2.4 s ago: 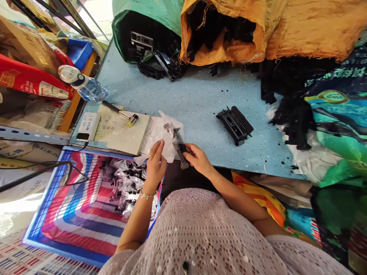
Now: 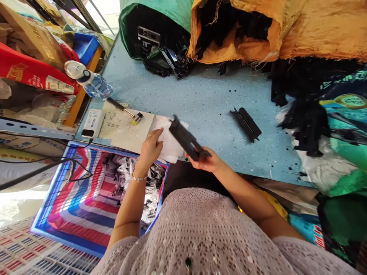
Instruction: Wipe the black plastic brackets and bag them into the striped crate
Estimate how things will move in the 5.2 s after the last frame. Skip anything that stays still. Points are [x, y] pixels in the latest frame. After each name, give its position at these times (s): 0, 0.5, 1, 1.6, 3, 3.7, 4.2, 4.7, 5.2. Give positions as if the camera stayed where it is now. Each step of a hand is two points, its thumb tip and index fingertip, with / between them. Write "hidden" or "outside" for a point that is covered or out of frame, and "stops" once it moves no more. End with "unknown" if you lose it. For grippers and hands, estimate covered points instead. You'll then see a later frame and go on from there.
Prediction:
black plastic bracket: [186, 140] [169, 143] hidden hidden hidden hidden hidden hidden hidden
black plastic bracket: [247, 124] [247, 124] [231, 124] [217, 135] [185, 144] [185, 142] [181, 136] [128, 180] hidden
small clear plastic bag: hidden hidden hidden [173, 138] [172, 135] [172, 143] [180, 129] [144, 171] hidden
left hand: [159, 142]/[163, 129] [173, 175]/[181, 160] unknown
right hand: [191, 147]/[185, 156] [182, 163]/[179, 164] [240, 126]/[233, 120] [218, 148]/[222, 141] [189, 153]/[190, 142] [194, 150]/[187, 143] [182, 154]/[182, 143] [176, 184]/[165, 180] [189, 149]/[188, 149]

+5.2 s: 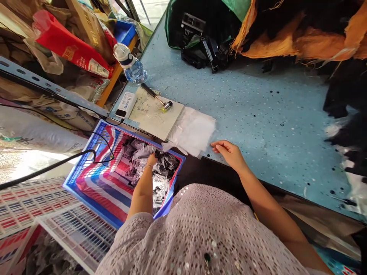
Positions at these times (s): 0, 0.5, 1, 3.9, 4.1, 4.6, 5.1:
bunch of black plastic brackets: hidden hidden hidden [292, 38] [288, 56] [275, 70] [266, 68]
left hand: [161, 156]/[158, 154] [171, 164]/[169, 162] [195, 171]/[198, 168] [271, 52]/[291, 15] [258, 75]/[270, 53] [259, 83]/[256, 68] [246, 122]/[247, 105]
right hand: [215, 145]/[212, 145] [216, 147]/[212, 147] [229, 141]/[224, 141] [320, 18]/outside [298, 66]/[341, 33] [275, 89]/[280, 77] [267, 107]/[263, 114]

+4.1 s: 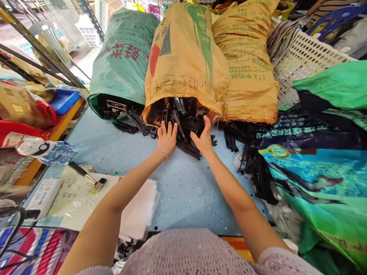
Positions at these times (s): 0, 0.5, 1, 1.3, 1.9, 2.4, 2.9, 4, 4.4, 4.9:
black plastic bracket: hidden hidden [164, 216] [158, 227] [163, 216] hidden hidden hidden [187, 248] [187, 248]
black plastic bracket: hidden hidden [186, 153] [186, 153] [183, 187] [169, 214] [159, 214] [180, 214] [187, 213] [187, 213]
black plastic bracket: hidden [217, 162] [217, 162] [217, 162] [217, 162] [217, 162] [217, 162] [174, 201] [152, 202] [162, 209]
black plastic bracket: hidden hidden [193, 165] [193, 165] [193, 165] [193, 165] [193, 165] [193, 165] [193, 165] [191, 173]
bunch of black plastic brackets: [185, 128] [182, 138] [168, 154] stops
left hand: [174, 139]/[176, 124] [177, 145]/[172, 134] [170, 190]/[167, 173] [170, 209]/[162, 187] [166, 199]/[159, 184] [172, 203]/[172, 184] [157, 196]/[161, 184] [176, 202]/[176, 185] [155, 191]/[154, 181] [169, 194]/[166, 182]
right hand: [193, 133]/[203, 116] [188, 148]/[189, 138] [177, 177]/[180, 179] [171, 189]/[174, 198] [177, 203]/[182, 194] [179, 211]/[179, 203] [158, 247]/[168, 242] [182, 194]/[186, 202] [166, 217]/[171, 222] [199, 175]/[198, 168]

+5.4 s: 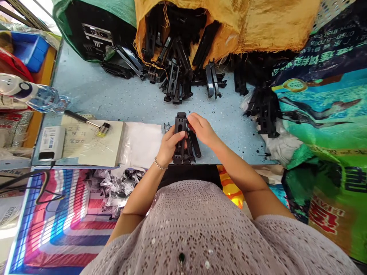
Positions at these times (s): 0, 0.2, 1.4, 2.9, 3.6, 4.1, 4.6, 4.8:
black plastic bracket: [181, 137] [170, 136] [184, 145] stops
black plastic bracket: hidden hidden [192, 76] [175, 143] [174, 143] [151, 145] [157, 161] [154, 162]
left hand: [184, 132]/[183, 134] [174, 127]/[177, 131] [176, 131]/[171, 121] [171, 137]/[171, 128] [163, 152]/[161, 145] [149, 151]/[148, 150] [135, 154]/[137, 139] [135, 159]/[135, 141]
right hand: [190, 114]/[190, 125] [179, 139]/[182, 144] [203, 78]/[197, 73] [192, 154]/[191, 139] [175, 160]/[172, 148] [160, 155]/[156, 155] [167, 169]/[162, 170] [164, 162]/[161, 171]

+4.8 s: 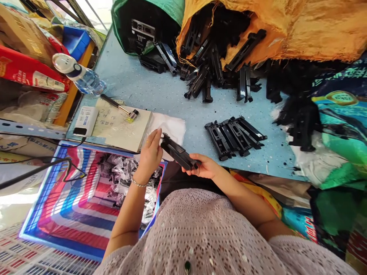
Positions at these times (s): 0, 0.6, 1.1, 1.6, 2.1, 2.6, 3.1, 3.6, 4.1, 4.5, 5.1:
black plastic bracket: [218, 141] [218, 141] [218, 141] [199, 144] [183, 119] [184, 119] [180, 143] [186, 140] [174, 139] [139, 159] hidden
black plastic bracket: [178, 153] [132, 192] hidden hidden hidden hidden hidden hidden hidden hidden hidden
small clear plastic bag: [167, 137] [127, 183] hidden hidden hidden hidden hidden hidden hidden hidden hidden
small clear plastic bag: hidden hidden hidden hidden [169, 140] [171, 141] [170, 142] [170, 142] [170, 134] [149, 157] hidden
small clear plastic bag: hidden hidden hidden hidden hidden hidden hidden hidden hidden [193, 147] [176, 133]
left hand: [160, 147]/[164, 129] [140, 194]/[145, 191] [151, 185]/[149, 185] [177, 138]/[176, 139] [170, 138]/[171, 140] [166, 140]/[171, 138] [159, 137]/[162, 135] [159, 145]/[164, 132] [182, 160]/[192, 144] [139, 167]/[136, 154] [148, 179]/[146, 182]
right hand: [190, 155]/[183, 163] [205, 154]/[201, 146] [217, 144]/[212, 135] [209, 147]/[205, 140] [184, 132]/[180, 130] [182, 131]/[180, 129] [190, 155]/[185, 141] [193, 150]/[189, 143] [184, 155]/[183, 136] [181, 156]/[177, 143] [171, 139]/[162, 125]

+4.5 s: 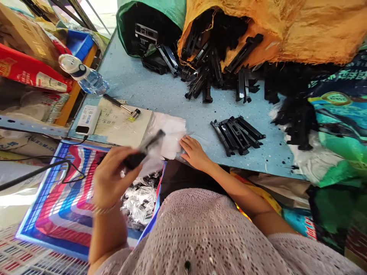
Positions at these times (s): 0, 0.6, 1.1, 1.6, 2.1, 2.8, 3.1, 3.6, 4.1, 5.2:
black plastic bracket: [237, 135] [237, 135] [237, 135] [237, 135] [237, 135] [237, 135] [237, 135] [237, 135] [237, 135] [209, 146]
black plastic bracket: [223, 137] [223, 137] [226, 130] [213, 132] [197, 125] [197, 129] [212, 133] [201, 137] [197, 137] hidden
small clear plastic bag: [194, 146] [176, 132] [174, 132] [176, 135] [175, 136] [174, 138] [183, 138] [192, 135] [191, 134] hidden
left hand: [141, 163]/[139, 150] [148, 178]/[146, 180] [184, 142]/[185, 142] [179, 138]/[175, 135] [179, 136]/[175, 128] [168, 139]/[174, 137] [174, 138]/[178, 132] [190, 164]/[206, 148] [196, 171]/[198, 150] [155, 171]/[154, 171]
right hand: [182, 154]/[177, 142] [172, 138]/[163, 124] [230, 140]/[226, 132] [205, 142]/[199, 140] [195, 138]/[191, 139] [195, 141]/[192, 143] [208, 149]/[203, 150] [197, 151]/[197, 143] [194, 149]/[197, 139] [228, 139]/[213, 131]

